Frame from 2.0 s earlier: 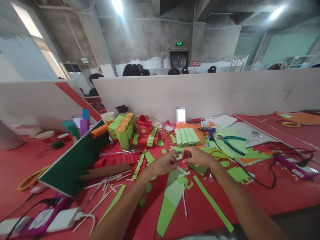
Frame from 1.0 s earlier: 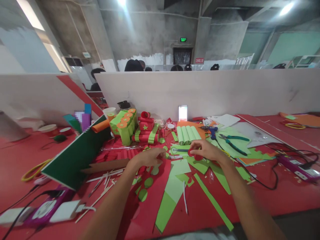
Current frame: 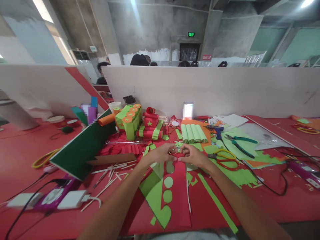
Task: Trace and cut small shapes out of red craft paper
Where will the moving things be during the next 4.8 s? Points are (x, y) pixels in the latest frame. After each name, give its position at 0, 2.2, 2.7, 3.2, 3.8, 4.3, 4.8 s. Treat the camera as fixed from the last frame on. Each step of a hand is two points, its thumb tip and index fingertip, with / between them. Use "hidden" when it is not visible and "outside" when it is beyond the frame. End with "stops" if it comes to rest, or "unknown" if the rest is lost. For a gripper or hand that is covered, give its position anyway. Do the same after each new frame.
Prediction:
red paper sheet with round cutouts: (177, 190) (177, 164) stops
gray pen: hidden (181, 151) (186, 141) (189, 143) (194, 146) (188, 147) (190, 153)
right hand: (178, 160)/(181, 154) (184, 152)/(180, 151) (186, 142)/(182, 144) (193, 146)/(195, 147) (192, 139)/(185, 142) (182, 149)/(179, 150) (183, 155)/(183, 156)

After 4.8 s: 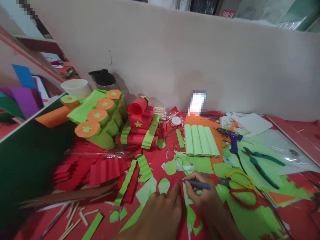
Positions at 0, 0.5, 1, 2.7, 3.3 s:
left hand: (173, 211)/(179, 197) (171, 215)/(178, 196) (170, 216)/(178, 196) (165, 191)/(180, 193) (165, 191)/(180, 194)
right hand: (187, 184)/(187, 186) (188, 185)/(187, 185) (188, 184)/(187, 186) (186, 189)/(187, 192) (185, 192)/(185, 194)

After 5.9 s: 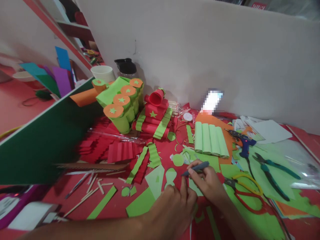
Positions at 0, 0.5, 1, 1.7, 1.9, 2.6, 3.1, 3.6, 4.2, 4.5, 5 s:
gray pen: (196, 169) (187, 168) (188, 168) (190, 166) (190, 166) (191, 167) (192, 166) (194, 164) stops
left hand: (193, 208)/(188, 195) (197, 214)/(187, 200) (195, 213)/(188, 198) (192, 209)/(185, 200) (194, 210)/(187, 198) (192, 207)/(187, 196) (191, 207)/(186, 197) (190, 207)/(188, 193) (189, 205)/(188, 190) stops
right hand: (189, 169)/(188, 171) (182, 170)/(182, 175) (183, 171)/(183, 175) (183, 169)/(184, 172) (184, 169)/(183, 172) (184, 168)/(184, 171) (185, 167)/(185, 170) (187, 165)/(187, 169) (188, 163)/(190, 168) (189, 164)/(191, 169) (189, 165)/(192, 170)

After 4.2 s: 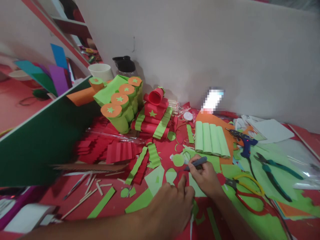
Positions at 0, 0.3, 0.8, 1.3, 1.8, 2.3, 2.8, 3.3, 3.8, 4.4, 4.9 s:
gray pen: (196, 163) (196, 164) (197, 164) (197, 164) (214, 164) (219, 171) (207, 167) (198, 161) (215, 181) (221, 177) (214, 176)
left hand: (189, 206)/(188, 191) (189, 206)/(188, 189) (188, 206)/(188, 190) (186, 206)/(188, 190) (178, 196)/(185, 185) (181, 182)/(186, 178) (183, 183)/(184, 178) (164, 161)/(167, 160) (200, 187)/(197, 175) (192, 175)/(188, 172) (193, 178)/(189, 175)
right hand: (189, 163)/(190, 168) (189, 164)/(191, 169) (190, 165)/(192, 170) (190, 166)/(193, 171) (204, 163)/(201, 159) (212, 168)/(203, 162) (205, 167)/(198, 163) (204, 166)/(193, 158) (201, 186)/(206, 184) (218, 178)/(204, 171) (207, 178)/(203, 178)

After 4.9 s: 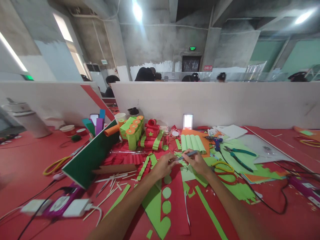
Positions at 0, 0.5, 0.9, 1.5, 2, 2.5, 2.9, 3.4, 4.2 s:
red paper sheet with round cutouts: (176, 198) (176, 198) (176, 198) (176, 198) (176, 198) (176, 194) (181, 184) (170, 136) (159, 137)
gray pen: (188, 155) (187, 156) (187, 155) (182, 161) (182, 161) (182, 161) (182, 161) (182, 161) hidden
scissors with red and yellow handles: (221, 171) (221, 171) (221, 171) (221, 171) (218, 172) (217, 159) (214, 146) (210, 151) (191, 168)
left hand: (179, 162)/(178, 164) (180, 164)/(179, 164) (180, 163)/(180, 164) (177, 174)/(177, 169) (177, 172)/(176, 171) (176, 170)/(175, 169) (174, 159)/(170, 157) (166, 147)/(161, 147) (167, 145)/(164, 141)
right hand: (183, 155)/(184, 159) (182, 156)/(182, 159) (183, 155)/(181, 158) (199, 160)/(186, 156) (224, 177)/(213, 166) (225, 163)/(213, 154) (213, 151)/(211, 141) (214, 150)/(199, 150) (184, 165)/(186, 172)

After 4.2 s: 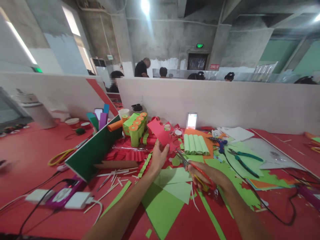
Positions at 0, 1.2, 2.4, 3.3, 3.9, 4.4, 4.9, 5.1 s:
red paper sheet with round cutouts: (162, 135) (161, 135) (160, 135) (163, 135) (164, 135) (165, 136) (168, 138) (170, 145)
scissors with red and yellow handles: (194, 169) (183, 165) (181, 165) (182, 164) (184, 164) stops
left hand: (170, 144)/(167, 140) (174, 147)/(170, 140) (173, 146)/(170, 142) (174, 148)/(171, 143) (175, 148)/(171, 143) (176, 148)/(173, 142) (176, 151)/(172, 143) (176, 151)/(171, 145)
right hand: (187, 165)/(188, 172) (180, 164)/(180, 167) (178, 164)/(178, 164) (180, 164)/(180, 164) (182, 164)/(182, 165) (181, 164)/(182, 165) unknown

